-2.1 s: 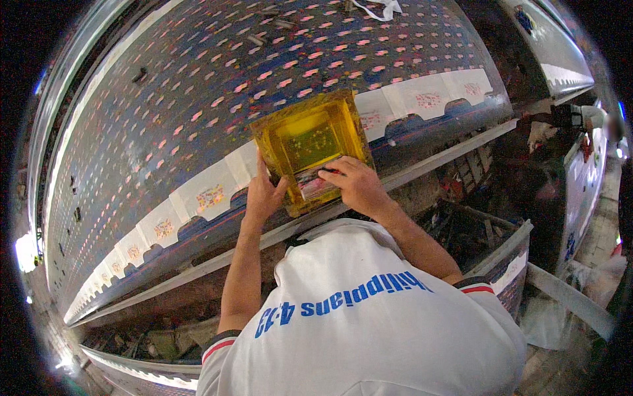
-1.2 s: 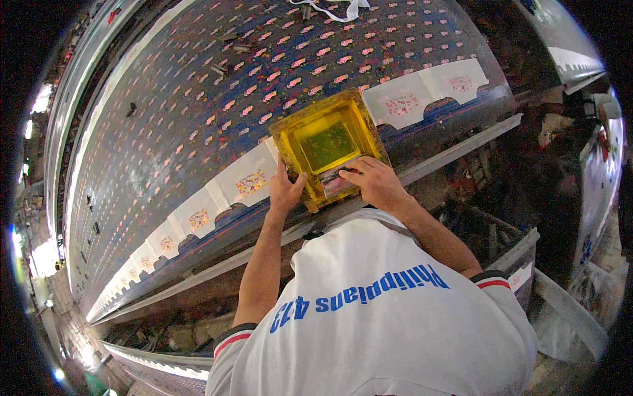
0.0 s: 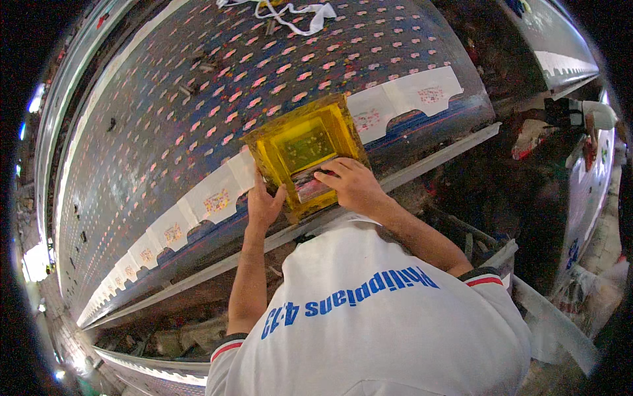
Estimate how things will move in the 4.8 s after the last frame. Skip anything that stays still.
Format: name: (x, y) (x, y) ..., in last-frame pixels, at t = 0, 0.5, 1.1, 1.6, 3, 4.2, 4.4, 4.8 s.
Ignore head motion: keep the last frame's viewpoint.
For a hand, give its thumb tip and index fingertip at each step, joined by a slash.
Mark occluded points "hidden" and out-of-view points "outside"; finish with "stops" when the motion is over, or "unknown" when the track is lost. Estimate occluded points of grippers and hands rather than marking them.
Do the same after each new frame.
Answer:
yellow screen-printing frame: (308, 155) (361, 130) (359, 130) (361, 133) (424, 102) (429, 105) (430, 106) (379, 227)
small pinkish squeegee: (314, 183) (369, 156) (369, 157) (355, 115) (435, 120) (440, 122) (446, 128) (410, 239)
left hand: (282, 186)/(256, 159) (331, 157)/(310, 128) (331, 158)/(308, 130) (339, 156)/(314, 128) (400, 124)/(378, 97) (401, 124)/(371, 103) (403, 133)/(367, 112) (379, 264)/(347, 273)
right hand: (338, 187)/(318, 176) (387, 162)/(373, 150) (390, 161)/(375, 149) (375, 114)/(357, 105) (449, 128)/(438, 116) (455, 128)/(443, 115) (462, 132)/(449, 121) (425, 220)/(409, 227)

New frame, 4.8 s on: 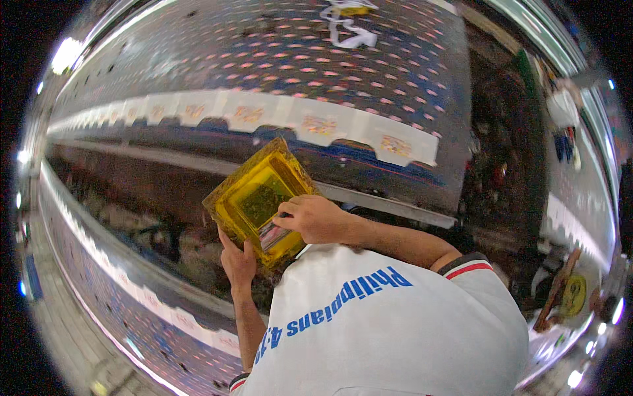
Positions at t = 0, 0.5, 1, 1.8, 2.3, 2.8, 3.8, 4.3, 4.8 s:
yellow screen-printing frame: (264, 204) (241, 279) (284, 343) (373, 375) (342, 359) (342, 358) (341, 350) (342, 364) (288, 350)
small pinkish squeegee: (275, 231) (258, 287) (292, 334) (384, 365) (350, 352) (349, 352) (341, 366) (353, 357) (295, 346)
left hand: (246, 237)/(218, 218) (262, 302)/(238, 314) (318, 344)/(320, 365) (402, 359)/(402, 378) (366, 351)/(365, 368) (366, 351)/(365, 366) (366, 347)/(365, 360) (368, 356)/(367, 371) (315, 345)/(318, 363)
right hand: (300, 228)/(282, 222) (266, 267)/(249, 283) (285, 317)/(286, 336) (377, 359)/(379, 366) (343, 344)/(345, 355) (342, 345)/(344, 356) (332, 362)/(336, 369) (346, 349)/(347, 358) (287, 336)/(290, 347)

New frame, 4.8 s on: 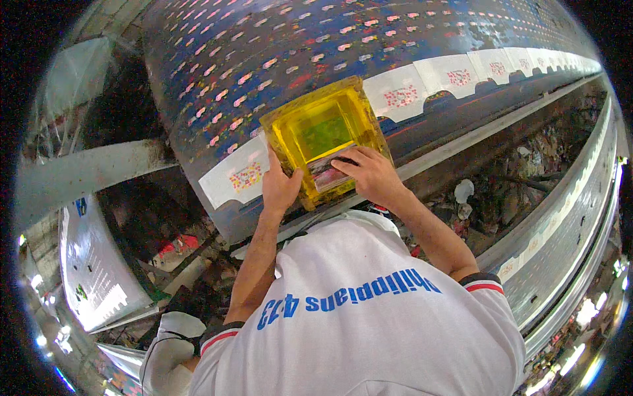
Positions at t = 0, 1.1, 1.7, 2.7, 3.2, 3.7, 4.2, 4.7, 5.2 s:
yellow screen-printing frame: (325, 142) (328, 139) (326, 144) (326, 144) (330, 140) (354, 123) (399, 108) stops
small pinkish squeegee: (331, 170) (333, 163) (326, 142) (335, 171) (333, 171) (356, 158) (404, 137) (404, 136) (408, 128)
left hand: (298, 168)/(267, 140) (300, 166)/(270, 139) (267, 154)/(246, 138) outside/(74, 329) (295, 159)/(269, 145) (318, 151)/(285, 128) (362, 129)/(337, 103) (361, 131)/(338, 103) (369, 129)/(340, 102)
right hand: (351, 178)/(336, 165) (354, 165)/(336, 155) (347, 144)/(328, 133) (361, 173)/(338, 164) (355, 178)/(335, 162) (380, 162)/(359, 147) (419, 146)/(407, 130) (420, 145)/(407, 128) (426, 133)/(412, 118)

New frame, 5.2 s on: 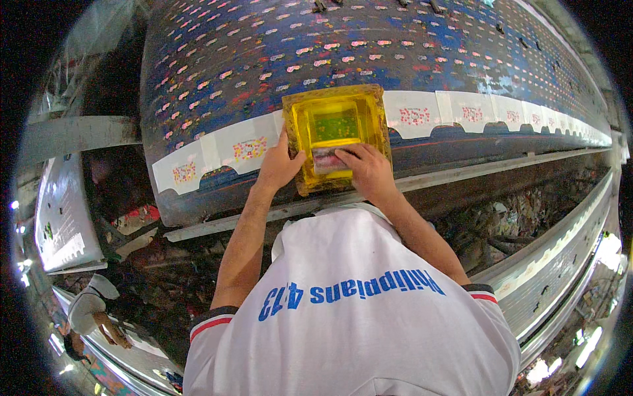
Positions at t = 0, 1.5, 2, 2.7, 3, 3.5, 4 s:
yellow screen-printing frame: (335, 137) (403, 126) (410, 122) (401, 125) (406, 126) (413, 124) (468, 119)
small pinkish squeegee: (333, 159) (403, 154) (411, 148) (409, 113) (407, 105) (414, 146) (471, 140)
left hand: (302, 153)/(281, 121) (366, 142)/(345, 106) (371, 138)/(357, 104) (374, 139)/(353, 107) (380, 139)/(358, 106) (380, 140)/(357, 106) (440, 129)/(426, 96)
right hand: (354, 167)/(339, 150) (416, 168)/(410, 147) (421, 163)/(415, 144) (425, 122)/(416, 108) (423, 112)/(413, 99) (429, 156)/(420, 140) (481, 152)/(476, 137)

